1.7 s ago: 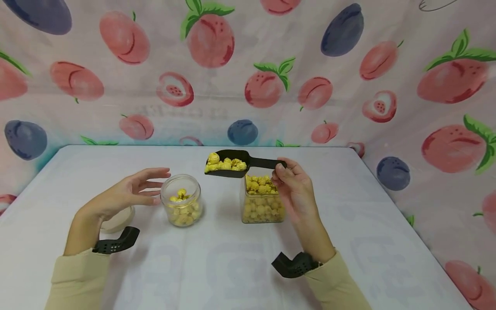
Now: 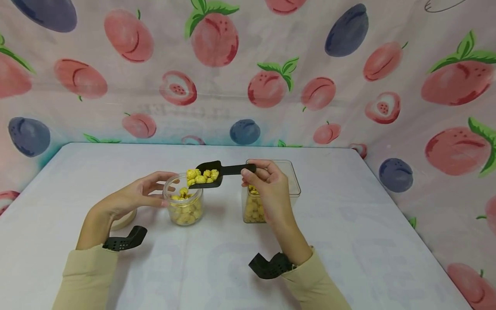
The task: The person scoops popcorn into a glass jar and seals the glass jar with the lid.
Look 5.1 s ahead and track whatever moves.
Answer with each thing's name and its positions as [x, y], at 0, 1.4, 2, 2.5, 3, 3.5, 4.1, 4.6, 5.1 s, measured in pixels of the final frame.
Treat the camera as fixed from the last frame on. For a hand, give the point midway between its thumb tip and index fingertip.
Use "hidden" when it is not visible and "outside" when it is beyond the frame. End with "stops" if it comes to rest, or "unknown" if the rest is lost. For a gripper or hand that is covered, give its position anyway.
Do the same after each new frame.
black plastic scoop: [218, 172] [220, 172] [225, 172] [230, 169] [245, 163] [267, 158] [292, 154] [299, 154] [306, 158]
left hand: [177, 190] [176, 189] [176, 189] [176, 190] [176, 190] [176, 189] [183, 165] [229, 174] [251, 183]
right hand: [246, 166] [246, 164] [249, 164] [257, 161] [278, 153] [304, 148] [330, 145] [338, 144] [339, 143]

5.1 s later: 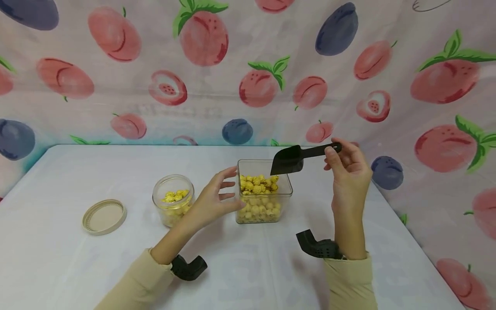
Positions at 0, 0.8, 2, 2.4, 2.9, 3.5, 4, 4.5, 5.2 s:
black plastic scoop: [297, 158] [291, 165] [279, 171] [274, 175] [277, 174] [273, 180] [270, 181] [269, 184] [265, 185]
right hand: [330, 143] [310, 145] [279, 157] [275, 159] [291, 154] [291, 158] [290, 161] [293, 173] [287, 173]

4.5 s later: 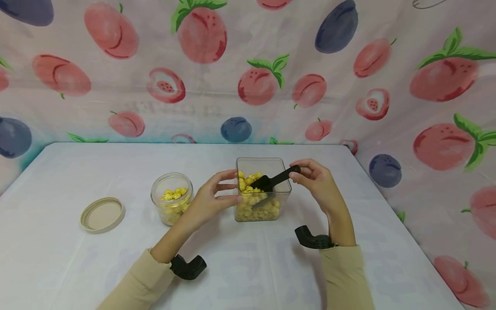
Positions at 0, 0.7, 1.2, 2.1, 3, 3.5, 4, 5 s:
right hand: [292, 171] [286, 171] [290, 166] [294, 166] [296, 168] [300, 168] stops

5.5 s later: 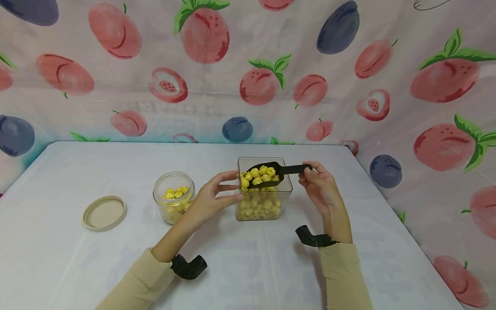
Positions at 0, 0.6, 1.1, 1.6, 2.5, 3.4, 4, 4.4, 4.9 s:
black plastic scoop: [275, 172] [280, 169] [284, 166] [280, 163] [275, 158] [261, 159] [247, 164] [237, 167] [221, 170]
right hand: [305, 166] [311, 164] [315, 161] [313, 159] [310, 154] [298, 154] [287, 158] [277, 162] [260, 168]

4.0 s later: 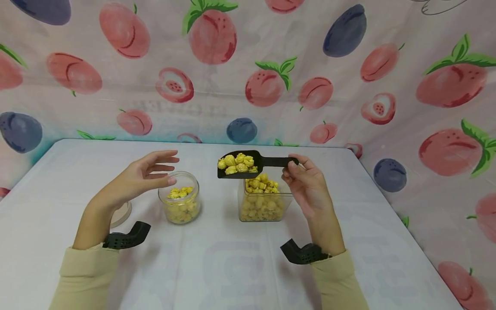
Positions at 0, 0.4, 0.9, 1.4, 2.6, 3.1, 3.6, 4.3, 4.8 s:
black plastic scoop: [252, 164] [242, 167] [226, 170] [219, 173] [214, 179] [222, 173] [236, 166] [258, 157] [272, 154]
left hand: [178, 166] [173, 179] [170, 186] [171, 186] [172, 190] [173, 191] [173, 190] [171, 185] [173, 163]
right hand: [292, 159] [281, 162] [264, 168] [253, 169] [243, 172] [252, 168] [271, 162] [296, 154] [311, 151]

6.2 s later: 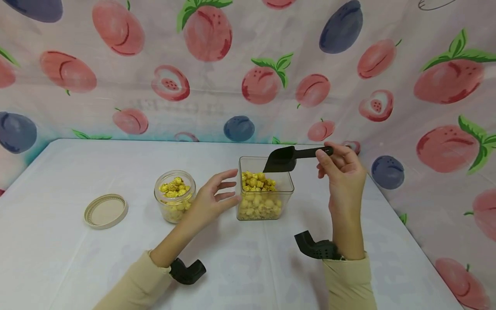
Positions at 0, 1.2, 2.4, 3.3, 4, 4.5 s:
black plastic scoop: [290, 158] [277, 176] [270, 171] [267, 178] [266, 178] [262, 181]
right hand: [323, 147] [287, 158] [295, 157] [288, 166] [290, 164] [284, 167]

